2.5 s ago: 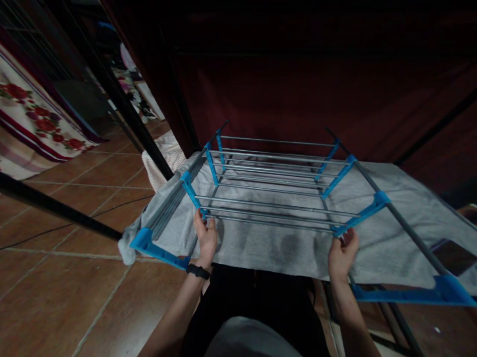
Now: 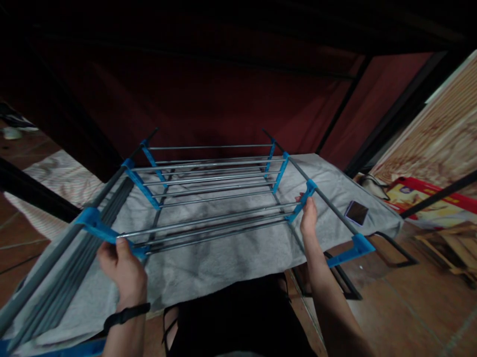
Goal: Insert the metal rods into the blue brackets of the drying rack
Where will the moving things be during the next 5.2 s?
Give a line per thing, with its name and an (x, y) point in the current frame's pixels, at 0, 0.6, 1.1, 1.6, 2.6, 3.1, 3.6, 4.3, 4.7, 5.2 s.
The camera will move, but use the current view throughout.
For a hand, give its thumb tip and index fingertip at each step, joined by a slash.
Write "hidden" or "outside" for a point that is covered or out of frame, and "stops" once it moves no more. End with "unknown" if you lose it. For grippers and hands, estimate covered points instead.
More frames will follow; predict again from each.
grey metal rod: hidden hidden hidden hidden hidden hidden hidden (62, 254) outside outside
left hand: (122, 241)/(117, 241) (120, 228)/(122, 238) (118, 230)/(122, 239) (139, 253)/(121, 250) outside (66, 310)/(74, 305) (98, 299)/(92, 296) (89, 327)/(83, 344) outside outside
right hand: (310, 199)/(301, 197) (299, 195)/(300, 203) (299, 197)/(300, 203) (300, 209)/(305, 205) (267, 251)/(262, 248) stops

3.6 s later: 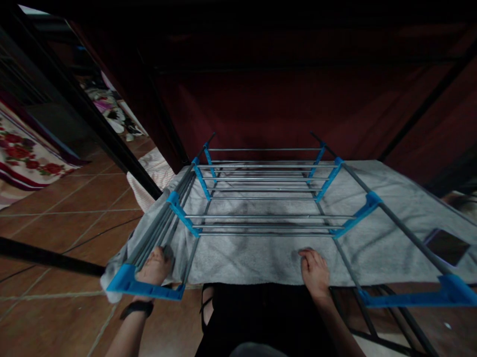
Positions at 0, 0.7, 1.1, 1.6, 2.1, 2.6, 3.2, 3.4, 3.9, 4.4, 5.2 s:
grey metal rod: hidden (155, 219) (85, 303) (125, 288) (242, 288) (274, 289) (273, 269) (272, 264) (270, 254) stops
left hand: (169, 257)/(166, 254) (165, 274)/(161, 285) (153, 297)/(152, 313) (167, 341)/outside (208, 325)/(209, 331) (229, 296)/(231, 296) (238, 278)/(240, 278) (242, 272)/(243, 270) (253, 261)/(251, 258) (249, 257)/(248, 255) (248, 259)/(247, 257)
right hand: (306, 260)/(300, 256) (306, 261)/(300, 255) (307, 261)/(300, 256) (307, 260)/(301, 256) (307, 260)/(300, 256) (325, 264)/(324, 259) (331, 255)/(331, 254) (329, 254)/(327, 254) (323, 251)/(323, 249) (322, 249)/(324, 251) (325, 250)/(325, 250)

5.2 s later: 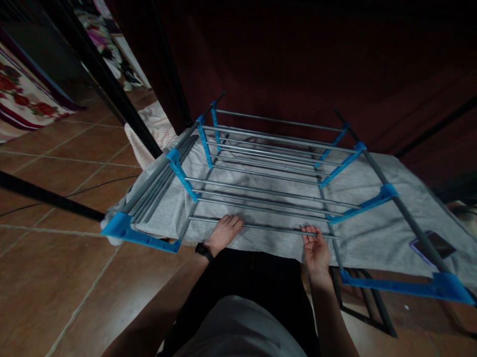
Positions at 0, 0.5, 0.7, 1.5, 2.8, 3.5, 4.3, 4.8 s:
left hand: (242, 228)/(241, 227) (242, 228)/(241, 226) (243, 228)/(241, 226) (243, 228)/(239, 226) (239, 225)/(239, 224) (238, 226)/(240, 226) (230, 227)/(234, 224) (209, 218)/(208, 218)
right hand: (318, 232)/(318, 232) (320, 231)/(318, 233) (322, 232)/(319, 233) (341, 240)/(336, 233) (339, 234)/(330, 236) (342, 231)/(331, 236) (338, 231)/(330, 237) unknown

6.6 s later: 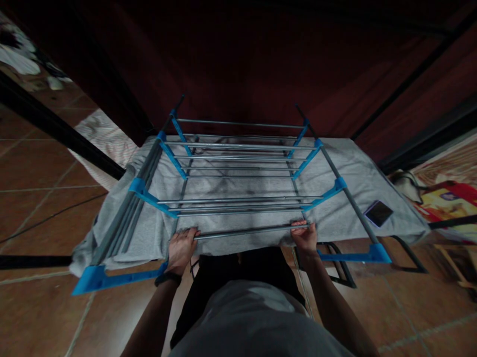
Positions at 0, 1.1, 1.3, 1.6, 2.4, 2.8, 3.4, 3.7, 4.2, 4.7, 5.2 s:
left hand: (196, 237)/(198, 235) (214, 241)/(213, 236) (215, 242)/(214, 236) (217, 241)/(217, 237) (219, 239)/(217, 236) (219, 236)/(218, 233) (222, 236)/(218, 235) (221, 236)/(219, 235) (201, 234)/(201, 232) (191, 231)/(189, 229) (192, 227)/(191, 227)
right hand: (312, 220)/(308, 224) (310, 222)/(307, 225) (310, 222)/(307, 226) (310, 222)/(308, 227) (308, 221)/(306, 228) stops

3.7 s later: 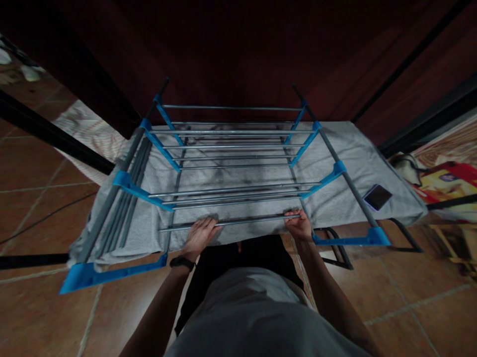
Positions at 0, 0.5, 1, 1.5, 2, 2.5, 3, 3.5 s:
left hand: (218, 227)/(217, 225) (198, 226)/(198, 224) (188, 223)/(186, 221) (189, 220)/(187, 220) (190, 221)/(188, 219) (188, 225)/(188, 218) (192, 220)/(190, 221) (192, 219)/(190, 222)

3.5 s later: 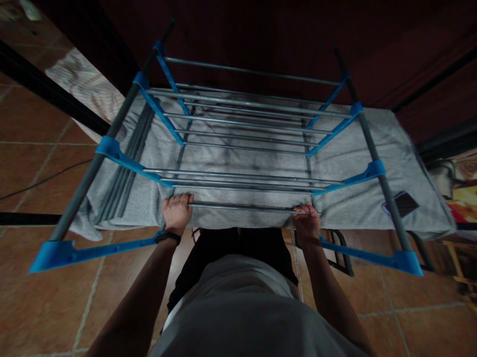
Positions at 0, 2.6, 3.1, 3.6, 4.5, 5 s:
grey metal rod: (238, 206) (242, 206) (241, 206) (241, 206) (244, 204) (253, 205)
left hand: (192, 199)/(189, 201) (189, 199)/(187, 202) (189, 199)/(185, 201) (190, 199)/(187, 201) (191, 200)/(188, 202) (207, 204)/(206, 206)
right hand: (307, 205)/(311, 207) (322, 208)/(317, 211) unknown

